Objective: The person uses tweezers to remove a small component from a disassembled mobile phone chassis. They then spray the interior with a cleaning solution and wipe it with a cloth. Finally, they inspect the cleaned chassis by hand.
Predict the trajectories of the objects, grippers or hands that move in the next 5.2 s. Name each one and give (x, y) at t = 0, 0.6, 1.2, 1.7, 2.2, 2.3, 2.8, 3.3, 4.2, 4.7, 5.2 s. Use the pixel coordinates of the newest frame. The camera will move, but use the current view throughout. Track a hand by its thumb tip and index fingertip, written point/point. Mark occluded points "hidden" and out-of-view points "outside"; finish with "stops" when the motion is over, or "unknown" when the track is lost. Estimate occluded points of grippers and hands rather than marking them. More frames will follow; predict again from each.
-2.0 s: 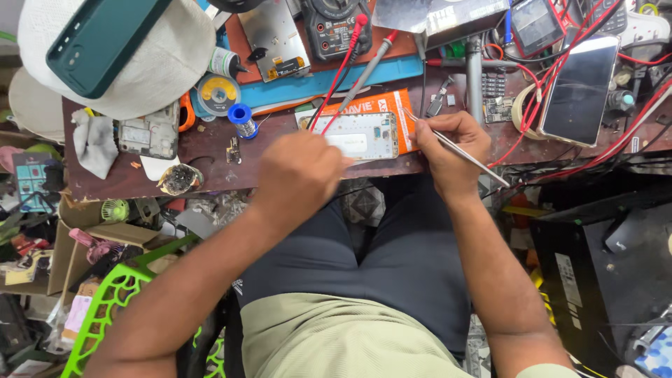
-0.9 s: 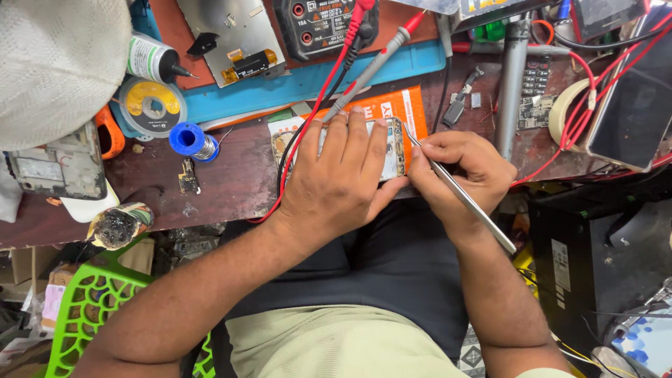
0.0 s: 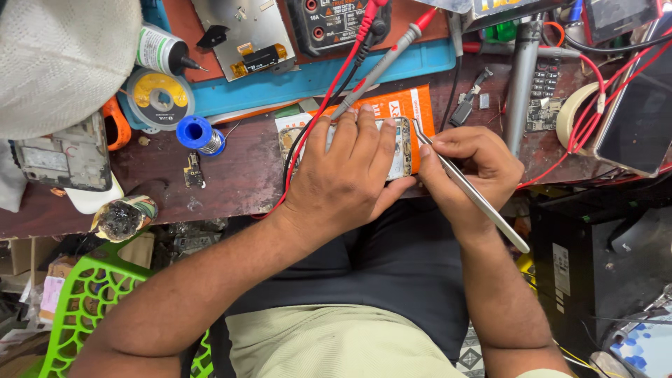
curved metal tweezers: (471, 192) (465, 188) (483, 202) (486, 186) (488, 163) (487, 166) (509, 160) (517, 165) (492, 169) (457, 185) (461, 187)
white phone chassis: (352, 150) (353, 150) (350, 153) (350, 155) (351, 157) (350, 157) (357, 166) (365, 167) (365, 167) (354, 156) (357, 153)
grey multimeter probe with red lead: (385, 63) (385, 63) (385, 63) (385, 63) (385, 63) (385, 63) (385, 63) (394, 62) (339, 91) stops
left hand: (406, 184)/(386, 118) (406, 184)/(387, 117) (385, 156)/(393, 133) (389, 156)/(379, 139) (388, 157)/(380, 141) (387, 158)/(379, 142) (388, 173)/(380, 159) (415, 135)/(398, 137) (356, 224)/(360, 211) (303, 211)/(280, 155) (324, 210)/(288, 119)
right hand: (427, 145)/(440, 150) (425, 145)/(438, 149) (428, 166)/(440, 167) (428, 165)/(440, 165) (452, 153)/(463, 152) (451, 153)/(463, 152) (494, 134)/(497, 128) (505, 140)/(508, 127) (475, 139)/(461, 121) (432, 159)/(429, 149) (428, 157)/(438, 148)

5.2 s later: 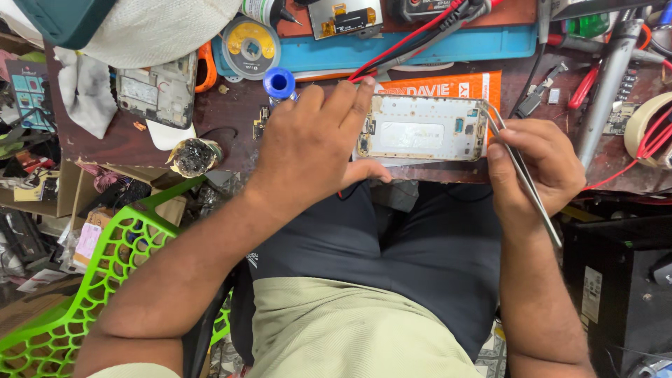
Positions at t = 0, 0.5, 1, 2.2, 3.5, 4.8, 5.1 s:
curved metal tweezers: (524, 175) (583, 165) (590, 168) (484, 155) (485, 157) (488, 157) (504, 162)
grey multimeter probe with red lead: (441, 35) (441, 35) (441, 35) (448, 65) (452, 66) (451, 65) (457, 69)
left hand: (381, 179)/(368, 82) (390, 184)/(364, 96) (393, 183)/(368, 97) (392, 170)/(401, 162) (392, 169)/(394, 167) (396, 165)/(398, 161) (403, 175)/(409, 162)
right hand: (493, 142)/(505, 134) (597, 154)/(585, 116) (604, 157)/(588, 120) (465, 128)/(470, 117) (466, 129)/(471, 114) (471, 128)/(474, 117) (497, 123)/(499, 111)

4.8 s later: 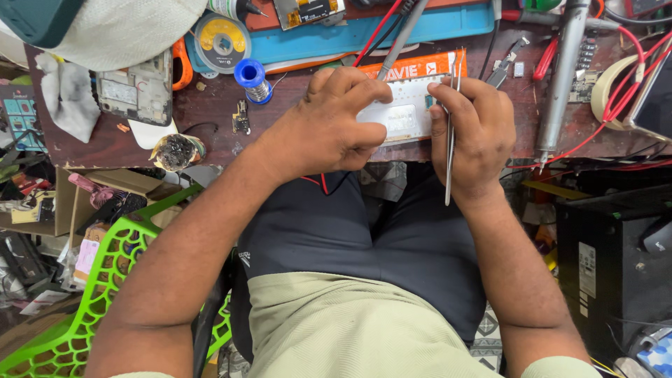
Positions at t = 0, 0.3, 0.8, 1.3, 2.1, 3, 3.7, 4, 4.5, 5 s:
curved metal tweezers: (452, 128) (466, 131) (459, 131) (493, 123) stops
white phone chassis: (388, 112) (393, 108) (391, 108) (410, 101) stops
left hand: (368, 146)/(369, 141) (374, 153)/(377, 139) (364, 171)/(352, 148) (368, 157)/(400, 138) (363, 161)/(385, 143) (367, 161)/(382, 148) (372, 160)/(381, 145) (366, 157)/(396, 141) (371, 158)/(392, 142) (370, 159)/(375, 145)
right hand: (433, 102)/(434, 91) (455, 95)/(455, 82) (451, 96)/(451, 85) (485, 86)/(479, 74) stops

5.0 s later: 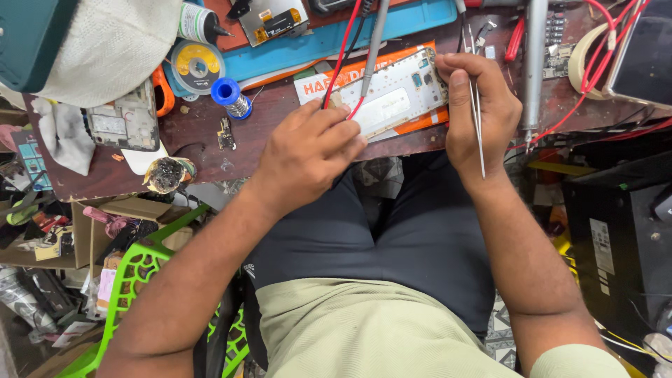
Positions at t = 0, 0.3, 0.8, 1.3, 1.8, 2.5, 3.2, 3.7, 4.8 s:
curved metal tweezers: (476, 105) (475, 103) (472, 103) (472, 107) (466, 106) (467, 105) (461, 108) (441, 115) (454, 122)
white phone chassis: (390, 94) (389, 91) (388, 91) (388, 96) (386, 95) (390, 98) (383, 103) (368, 106) (363, 126)
grey multimeter probe with red lead: (375, 44) (375, 41) (375, 43) (377, 43) (379, 41) (387, 35) (386, 35) (365, 12) (376, 77)
left hand: (355, 156)/(358, 141) (358, 148)/(388, 120) (351, 154)/(376, 132) (359, 153)/(365, 135) (383, 150)/(409, 120) (403, 153)/(399, 130) (360, 127)/(351, 107) (300, 90)/(299, 78) (361, 170)/(337, 95)
right hand: (458, 68)/(448, 60) (459, 67)/(450, 59) (455, 71)/(447, 61) (455, 72)/(447, 60) (451, 72)/(445, 61) (454, 73)/(448, 64) (447, 76)/(443, 65) (393, 112)/(419, 82) (428, 86)/(433, 78)

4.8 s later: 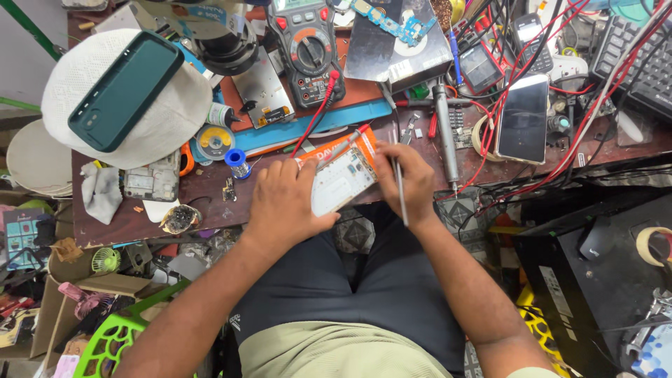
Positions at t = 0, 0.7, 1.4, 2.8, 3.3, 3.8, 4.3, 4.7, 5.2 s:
curved metal tweezers: (400, 178) (388, 177) (391, 173) (421, 149) stops
white phone chassis: (334, 184) (342, 177) (345, 174) (341, 177) (316, 187) (320, 187) (318, 183) (330, 182) (331, 173)
grey multimeter probe with red lead: (341, 149) (327, 164) (291, 318) stops
white wiping cloth: (101, 192) (101, 192) (101, 192) (101, 192) (184, 185) (257, 179) (322, 174) (347, 179) (340, 170)
left hand: (334, 219)/(314, 162) (285, 187)/(282, 180) (341, 237)/(325, 216) (93, 175)/(54, 168) unknown
right hand: (378, 155)/(382, 150) (350, 190)/(372, 154) (355, 192)/(374, 161) (336, 184)/(332, 159) (326, 193)/(329, 166) (329, 188)/(331, 164) (334, 163)/(333, 150) (362, 157)/(356, 151) (352, 153)/(346, 151)

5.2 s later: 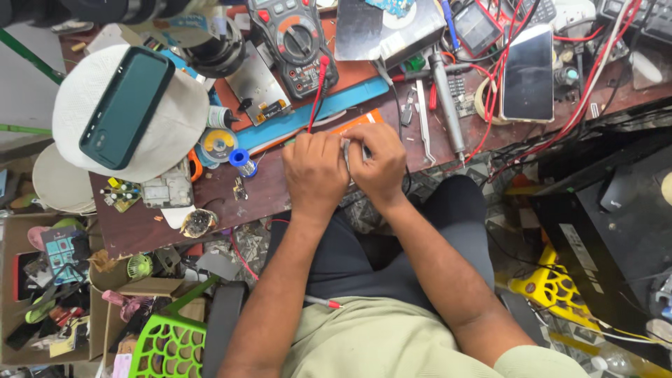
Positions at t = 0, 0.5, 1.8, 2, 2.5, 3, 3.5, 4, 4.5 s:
white phone chassis: (338, 158) (342, 155) (355, 161) (356, 156) (354, 155) (353, 156) stops
white wiping cloth: (346, 153) (353, 152) (395, 213) (400, 221) (421, 193) (363, 190) (381, 249) (405, 174) (383, 195)
green-handled screwdriver: hidden hidden (422, 198) (408, 208) (463, 169) (406, 192) (419, 293) (437, 231) (415, 242)
left hand: (343, 145)/(338, 143) (343, 146)/(339, 143) (339, 144)/(335, 145) (340, 145)/(335, 143) (348, 140)/(344, 134) (368, 198)/(362, 169) (394, 265)/(392, 222) (308, 166)/(278, 143) (332, 198)/(311, 156)
right hand: (356, 135)/(350, 134) (357, 138)/(350, 136) (421, 159)/(415, 162) (409, 169)/(399, 178) (488, 169)/(477, 164) (427, 179)/(408, 186) (391, 274)/(370, 268) (413, 190)/(397, 179) (388, 205)/(376, 192)

